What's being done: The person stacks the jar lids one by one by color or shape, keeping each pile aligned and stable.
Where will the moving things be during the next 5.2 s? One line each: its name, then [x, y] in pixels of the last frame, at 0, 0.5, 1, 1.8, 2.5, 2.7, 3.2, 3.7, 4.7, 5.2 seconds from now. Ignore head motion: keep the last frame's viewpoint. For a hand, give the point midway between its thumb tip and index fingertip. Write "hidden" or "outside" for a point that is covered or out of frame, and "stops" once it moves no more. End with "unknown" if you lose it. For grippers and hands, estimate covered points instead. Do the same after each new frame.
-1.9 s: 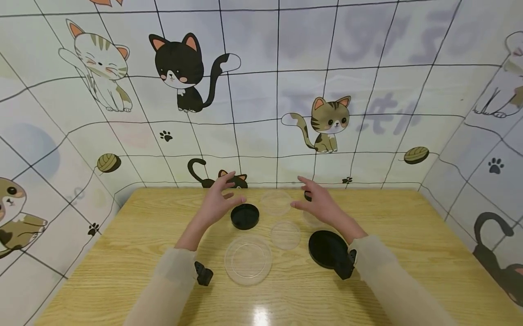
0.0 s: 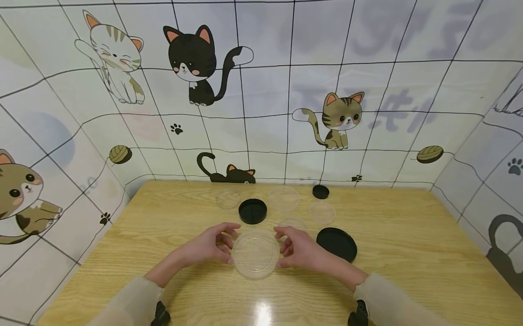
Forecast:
large clear plastic lid: [256, 254] [255, 255] [255, 262] [255, 269] stops
left hand: [240, 243] [239, 250] [239, 256] [240, 264] [237, 236] [246, 218] [269, 191] [275, 187] [278, 195] [277, 197]
right hand: [278, 247] [277, 253] [277, 258] [278, 265] [291, 228] [296, 210] [299, 193] [297, 193] [299, 198] [297, 198]

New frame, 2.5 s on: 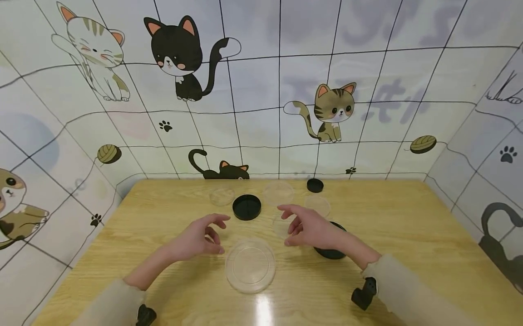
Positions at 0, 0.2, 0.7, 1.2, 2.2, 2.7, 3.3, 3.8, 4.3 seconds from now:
medium-large clear plastic lid: [278, 193] [278, 193] [278, 193] [278, 193] [279, 193] [279, 193] [277, 191] [271, 198] [256, 226]
left hand: [230, 234] [239, 215] [262, 187] [269, 183] [272, 191] [271, 192] [269, 188] [263, 197] [245, 228]
right hand: [284, 224] [290, 205] [292, 188] [291, 188] [293, 193] [291, 193] [291, 191] [287, 198] [273, 226]

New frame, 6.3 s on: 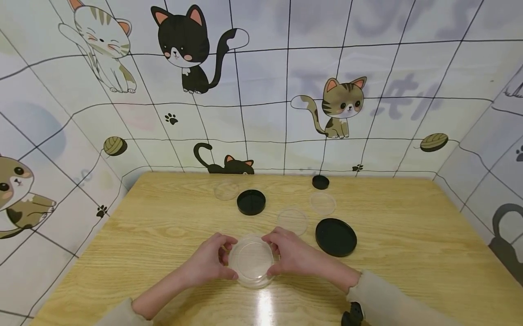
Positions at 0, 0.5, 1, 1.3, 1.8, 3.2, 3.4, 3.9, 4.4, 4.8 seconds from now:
left hand: [240, 260] [243, 254] [261, 235] [271, 229] [275, 223] [283, 220] [284, 220] [285, 222] [285, 218] [274, 228]
right hand: [268, 257] [269, 251] [292, 228] [304, 218] [313, 213] [304, 217] [304, 219] [303, 221] [303, 217] [296, 226]

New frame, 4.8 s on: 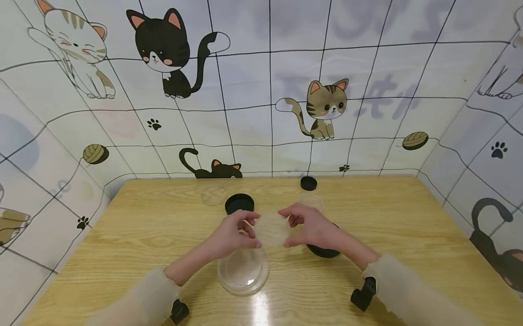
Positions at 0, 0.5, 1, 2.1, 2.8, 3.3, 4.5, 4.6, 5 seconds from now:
medium clear plastic lid: [272, 229] [255, 257] [247, 262] [245, 261] stops
left hand: [262, 232] [246, 257] [239, 263] [238, 262] [236, 262] [235, 250] [214, 212] [212, 209] [211, 201]
right hand: [284, 229] [267, 255] [258, 262] [256, 261] [254, 261] [253, 259] [241, 211] [240, 207] [234, 200]

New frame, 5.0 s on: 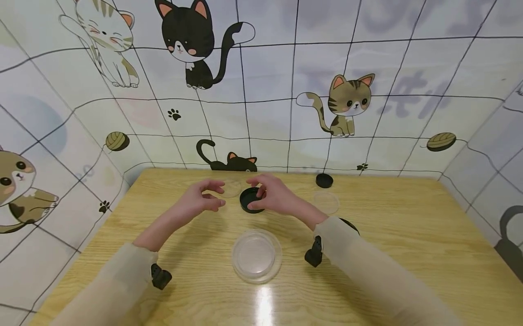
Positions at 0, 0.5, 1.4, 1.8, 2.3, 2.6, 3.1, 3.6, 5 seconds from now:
small clear plastic lid: [230, 187] [230, 187] [230, 187] [230, 188] [230, 188] [229, 184] [238, 203] [253, 244] [257, 254]
left hand: [228, 194] [223, 185] [219, 182] [221, 186] [223, 189] [223, 184] [232, 203] [247, 242] [249, 256]
right hand: [250, 194] [242, 195] [240, 185] [240, 187] [238, 187] [238, 182] [250, 204] [266, 242] [268, 254]

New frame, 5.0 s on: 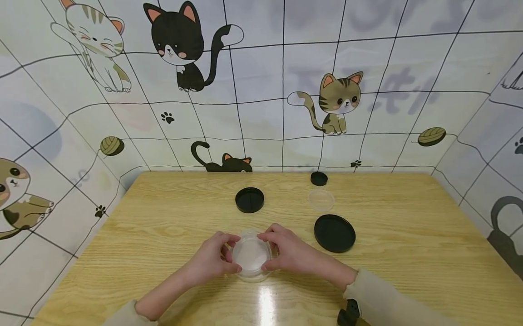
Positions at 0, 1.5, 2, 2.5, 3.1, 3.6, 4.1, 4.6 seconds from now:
left hand: [244, 255] [297, 200] [308, 188] [315, 181] [311, 189] [313, 193] [316, 196] [318, 198]
right hand: [263, 252] [328, 190] [342, 183] [343, 189] [338, 191] [332, 194] stops

